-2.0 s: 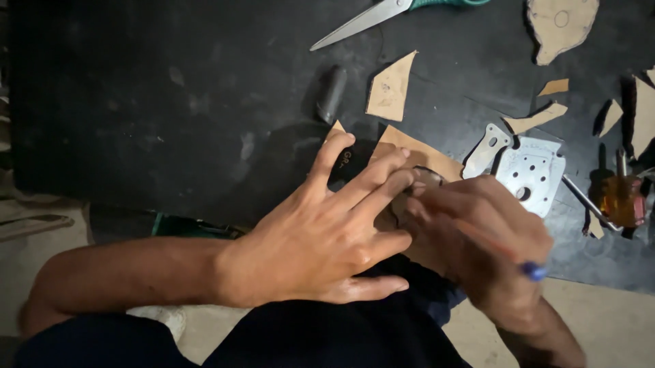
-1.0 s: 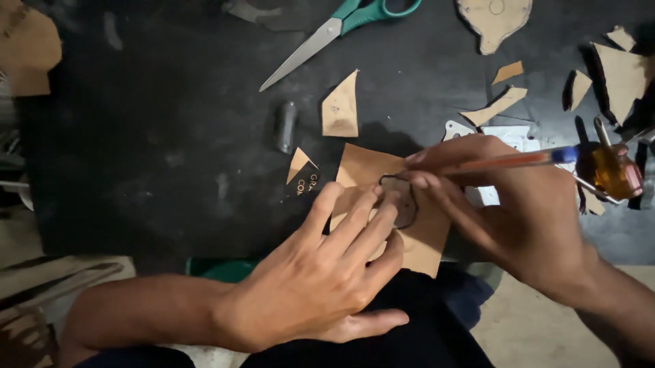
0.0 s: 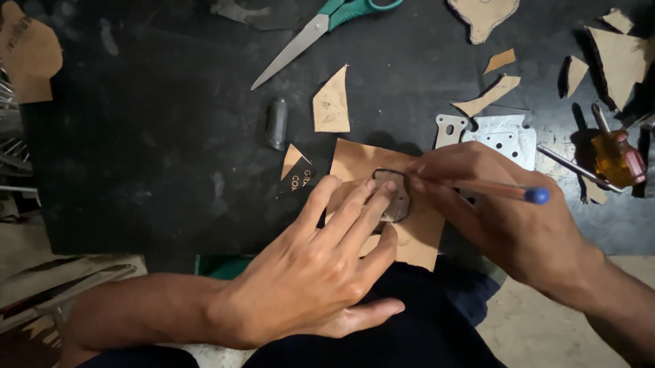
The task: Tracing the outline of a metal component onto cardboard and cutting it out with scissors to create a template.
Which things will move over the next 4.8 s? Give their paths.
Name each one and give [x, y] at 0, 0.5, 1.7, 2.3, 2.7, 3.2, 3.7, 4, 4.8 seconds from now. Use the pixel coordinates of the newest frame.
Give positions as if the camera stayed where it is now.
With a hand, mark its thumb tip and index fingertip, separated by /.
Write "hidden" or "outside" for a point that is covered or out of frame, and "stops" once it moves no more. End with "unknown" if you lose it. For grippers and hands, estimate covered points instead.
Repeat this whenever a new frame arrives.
orange pen with blue cap: [481, 188] [490, 196] [468, 245] [444, 270] [519, 188] [424, 167] [375, 180] [378, 192] [361, 214]
cardboard template with black outline: [389, 196] [390, 196] [389, 194] [383, 187] [381, 194] [358, 199] [374, 193] [377, 193] [375, 207]
left hand: [404, 307]/[386, 228] [404, 306]/[387, 228] [356, 211]/[348, 230] [353, 196]/[342, 237] [342, 251]/[394, 225] [429, 294]/[388, 212] [485, 278]/[418, 206] [504, 259]/[426, 205] [512, 265]/[416, 206]
right hand: [422, 194]/[421, 172] [427, 194]/[432, 177] [413, 247]/[407, 225] [382, 263]/[371, 243] [469, 200]/[466, 182] [372, 209]/[358, 185] [353, 231]/[345, 217] [374, 237]/[353, 219] [336, 247]/[332, 223]

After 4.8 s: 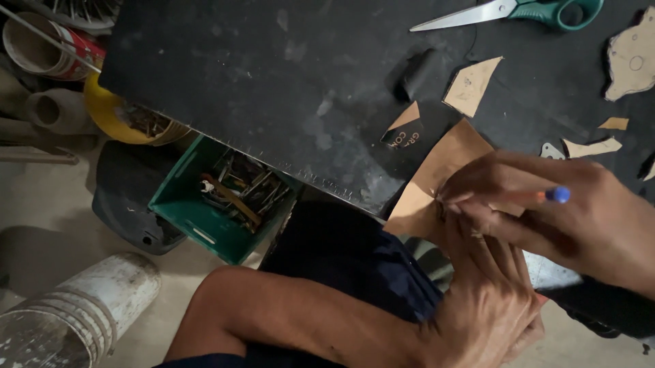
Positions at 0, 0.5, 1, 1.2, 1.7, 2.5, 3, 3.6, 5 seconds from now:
orange pen with blue cap: [507, 198] [516, 177] [536, 160] [547, 161] [579, 155] [640, 162] [575, 73] [568, 90] [624, 147]
cardboard template with black outline: [444, 204] [445, 196] [449, 190] [450, 190] [460, 190] [461, 188] [436, 170] [341, 115] [341, 115]
square brown cardboard sheet: [440, 184] [440, 184] [440, 184] [440, 184] [440, 184] [440, 184] [440, 184] [440, 184] [461, 203]
left hand: [547, 303]/[493, 218] [544, 304]/[493, 218] [545, 302]/[496, 211] [549, 296]/[492, 208] [546, 297]/[490, 211] [518, 257]/[496, 212] [505, 204]/[521, 122] [464, 213]/[460, 176] [475, 237]/[470, 165]
right hand: [468, 218]/[451, 197] [479, 201]/[457, 180] [482, 190]/[466, 166] [486, 190]/[485, 162] [499, 172]/[483, 169] [648, 167]/[612, 155] [628, 128]/[650, 105] [625, 114]/[628, 79] [563, 266]/[639, 176]

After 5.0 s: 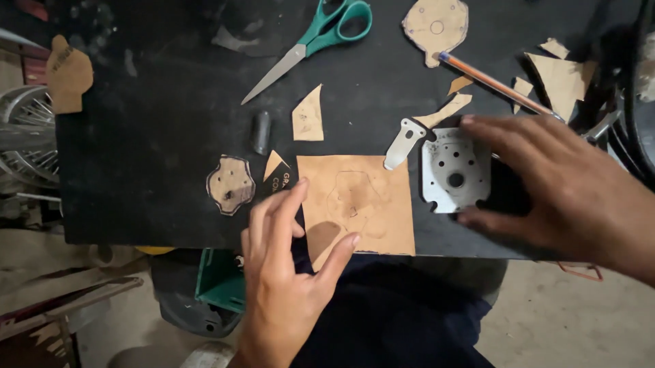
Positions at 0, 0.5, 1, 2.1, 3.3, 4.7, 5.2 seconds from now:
square metal plate with holes: [455, 171] [461, 190] [463, 203] [369, 213] [376, 221] [375, 220] [368, 213]
left hand: [353, 237]/[305, 185] [354, 256]/[312, 195] [302, 234]/[333, 226] [339, 248]/[317, 205] [340, 242]/[321, 207] [341, 242]/[322, 206] [345, 259]/[320, 205]
right hand: [462, 226]/[465, 122] [458, 239]/[480, 151] [459, 249]/[490, 183] [369, 257]/[391, 190] [386, 262]/[410, 219] [388, 264]/[408, 199] [428, 223]/[445, 176]

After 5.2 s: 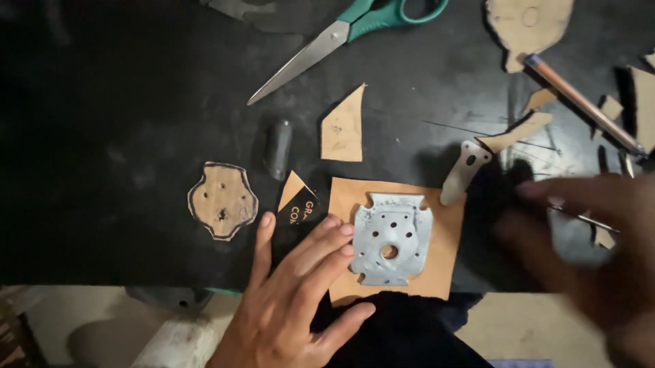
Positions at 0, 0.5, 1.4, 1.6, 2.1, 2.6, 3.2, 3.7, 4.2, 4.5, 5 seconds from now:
orange pen with blue cap: [585, 105] [557, 170] [501, 295] [494, 272] [507, 278] [476, 303] [452, 334] [523, 312] [498, 316] [502, 296] [545, 268]
square metal plate with holes: [391, 239] [390, 240] [387, 237] [387, 235] [387, 235] [391, 227] [383, 228] [388, 241] [385, 242] [385, 241] [390, 243]
left hand: [374, 307]/[352, 253] [396, 339]/[388, 265] [404, 347]/[393, 253] [400, 344]/[390, 254] [398, 343]/[393, 253] [395, 340]/[395, 252] [395, 343]/[397, 253] [393, 366]/[390, 274] [387, 363]/[397, 273] [389, 364]/[402, 272] [396, 364]/[394, 272]

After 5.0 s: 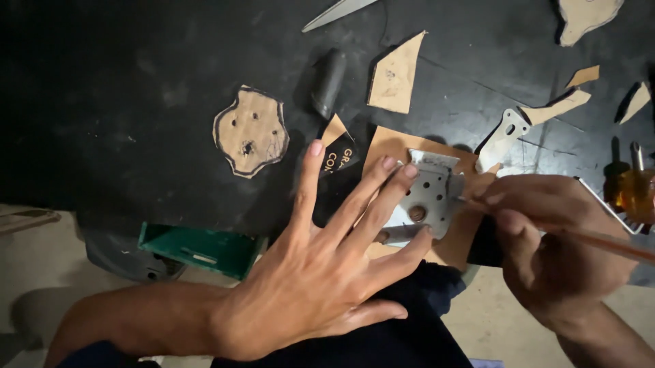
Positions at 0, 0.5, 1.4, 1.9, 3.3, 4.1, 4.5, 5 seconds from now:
orange pen with blue cap: [573, 234] [558, 246] [619, 151] [598, 166] [595, 155] stops
square metal plate with holes: [424, 199] [424, 198] [452, 214] [467, 206] [451, 206] [449, 206] stops
left hand: [415, 321]/[431, 224] [411, 319]/[429, 226] [441, 263]/[466, 182] [438, 266]/[485, 150] [412, 242]/[455, 175] [418, 251]/[477, 170] [428, 245]/[468, 178] [423, 245]/[466, 177]
right hand: [509, 211]/[491, 200] [489, 220]/[466, 206] [611, 183]/[635, 175] [599, 189]/[616, 179] [597, 181]/[605, 172] [589, 183]/[599, 175] [588, 184]/[594, 176] [585, 183]/[589, 177]

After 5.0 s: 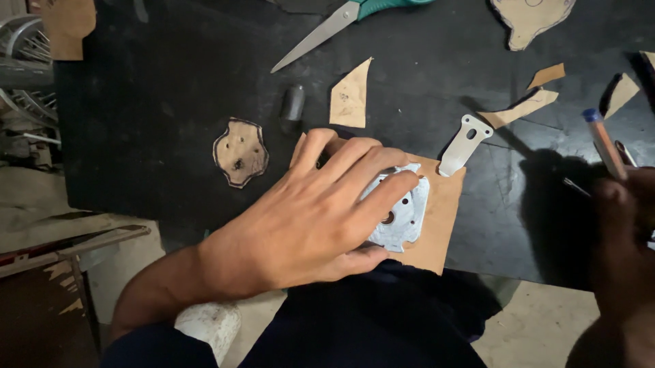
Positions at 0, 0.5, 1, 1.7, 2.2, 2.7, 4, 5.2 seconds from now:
orange pen with blue cap: [610, 153] [612, 155] [611, 157] [606, 157] [612, 131] outside hidden [654, 280]
square brown cardboard sheet: [404, 213] [404, 213] [404, 213] [404, 213] [404, 213] [411, 217] [237, 234] outside
square metal plate with holes: [396, 208] [395, 211] [399, 210] [266, 85] [218, 92] stops
green-handled scissors: [351, 11] [351, 11] [351, 11] [351, 11] [351, 11] [351, 11] [345, 17] outside
left hand: [391, 244]/[410, 178] [384, 253]/[394, 186] [384, 247]/[396, 191] [291, 162]/[240, 53] [232, 146]/[191, 56] [399, 252]/[427, 149] [211, 239]/[220, 272] outside/[424, 338]
right hand: [605, 184]/[614, 178] [611, 184]/[620, 175] [605, 186]/[621, 172] [613, 183]/[628, 161] [616, 169]/[634, 141] [642, 175]/[650, 165] [430, 11]/outside outside/[418, 353]

